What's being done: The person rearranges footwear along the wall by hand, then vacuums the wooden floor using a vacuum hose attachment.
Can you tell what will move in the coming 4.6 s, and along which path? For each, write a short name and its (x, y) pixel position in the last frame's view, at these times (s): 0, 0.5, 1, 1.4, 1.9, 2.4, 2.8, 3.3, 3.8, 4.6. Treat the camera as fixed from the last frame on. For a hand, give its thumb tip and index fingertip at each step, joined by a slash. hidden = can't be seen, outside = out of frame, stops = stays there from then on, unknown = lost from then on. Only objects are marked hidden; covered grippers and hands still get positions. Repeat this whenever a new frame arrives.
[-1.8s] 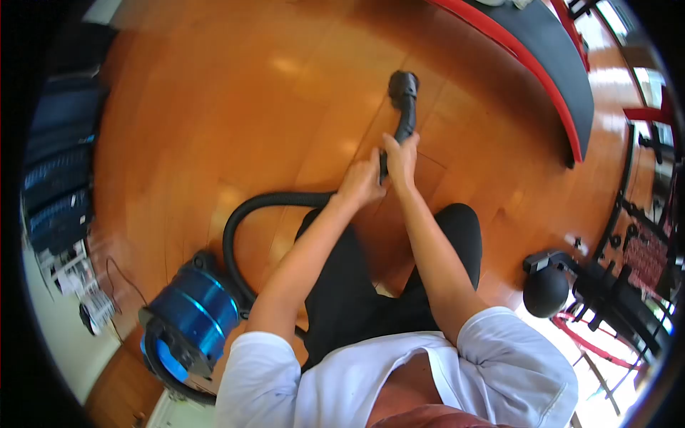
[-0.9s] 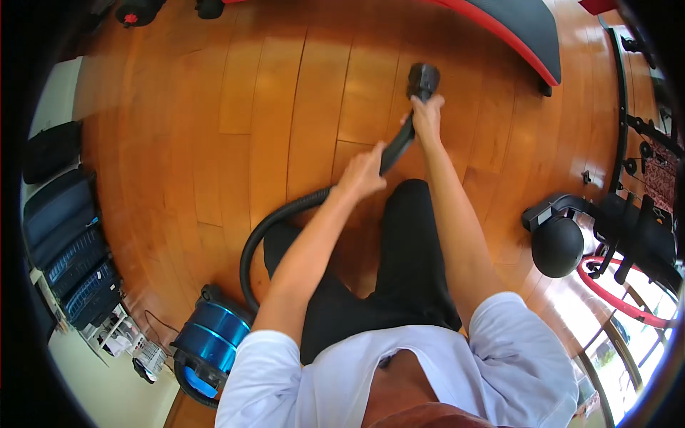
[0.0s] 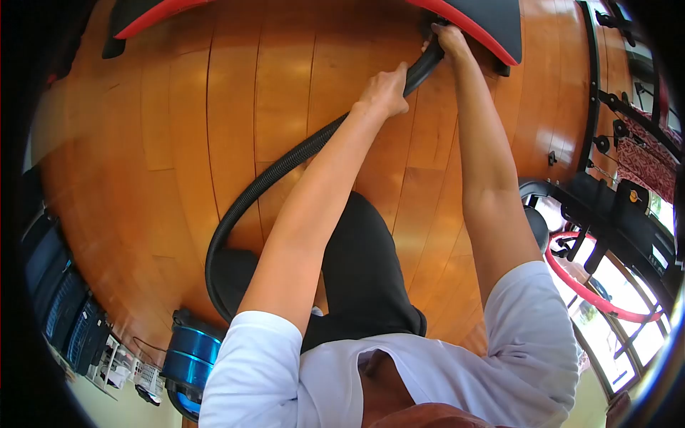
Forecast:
black vacuum hose with brush nozzle: (418, 72) (407, 152) (422, 163) (461, 113) (459, 115) (413, 126) (383, 244) (373, 205) (387, 355) (389, 292)
left hand: (398, 105)/(401, 77) (392, 174)/(395, 142) (407, 173)/(414, 151) (441, 128)/(443, 113) (440, 131)/(443, 116) (408, 153)/(399, 121) (340, 260)/(346, 234) (258, 273)/(259, 252) (279, 388)/(280, 393) (296, 334)/(294, 327)
right hand: (430, 25)/(432, 29) (431, 86)/(440, 92) (434, 130)/(452, 127) (463, 90)/(473, 89) (466, 94)/(477, 97) (430, 83)/(442, 76) (430, 181)/(438, 178) (451, 136)/(454, 135) (504, 269)/(507, 262) (464, 197)/(469, 190)

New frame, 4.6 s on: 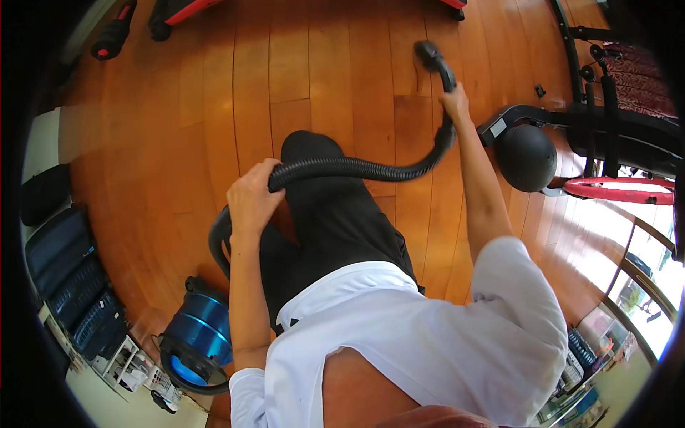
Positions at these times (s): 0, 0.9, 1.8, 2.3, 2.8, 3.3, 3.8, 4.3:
black vacuum hose with brush nozzle: (385, 172) (391, 199) (399, 193) (394, 207) (380, 205) (338, 137) (296, 112) (284, 121)
left hand: (282, 188)/(280, 169) (352, 176)/(355, 162) (366, 188)/(364, 171) (363, 194)/(362, 176) (344, 207)/(339, 186) (300, 162)/(296, 141) (271, 147)/(268, 130) (275, 162)/(271, 143)
right hand: (445, 99)/(450, 96) (431, 147)/(438, 138) (419, 96)/(433, 94) (405, 112)/(420, 100) (391, 106)/(386, 81) (346, 37)/(340, 20) (290, 23)/(279, 10) (251, 45)/(235, 39)

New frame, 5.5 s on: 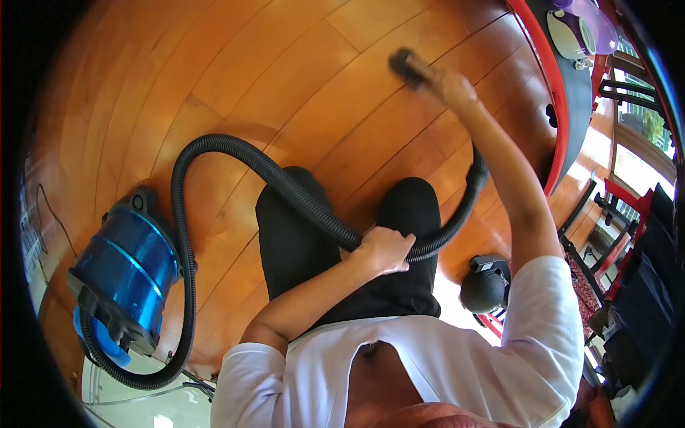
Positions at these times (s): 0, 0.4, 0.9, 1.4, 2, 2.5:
black vacuum hose with brush nozzle: (439, 241) (439, 270) (421, 286) (405, 289) (407, 295) (419, 296)
left hand: (406, 269)/(407, 241) (404, 292)/(410, 266) (390, 305)/(396, 286) (384, 315)/(381, 297) (388, 321)/(385, 305) (392, 322)/(392, 307)
right hand: (421, 88)/(406, 61) (406, 130)/(388, 105) (354, 164)/(332, 158) (306, 210)/(292, 204) (305, 211)/(285, 207) (349, 180)/(322, 163)

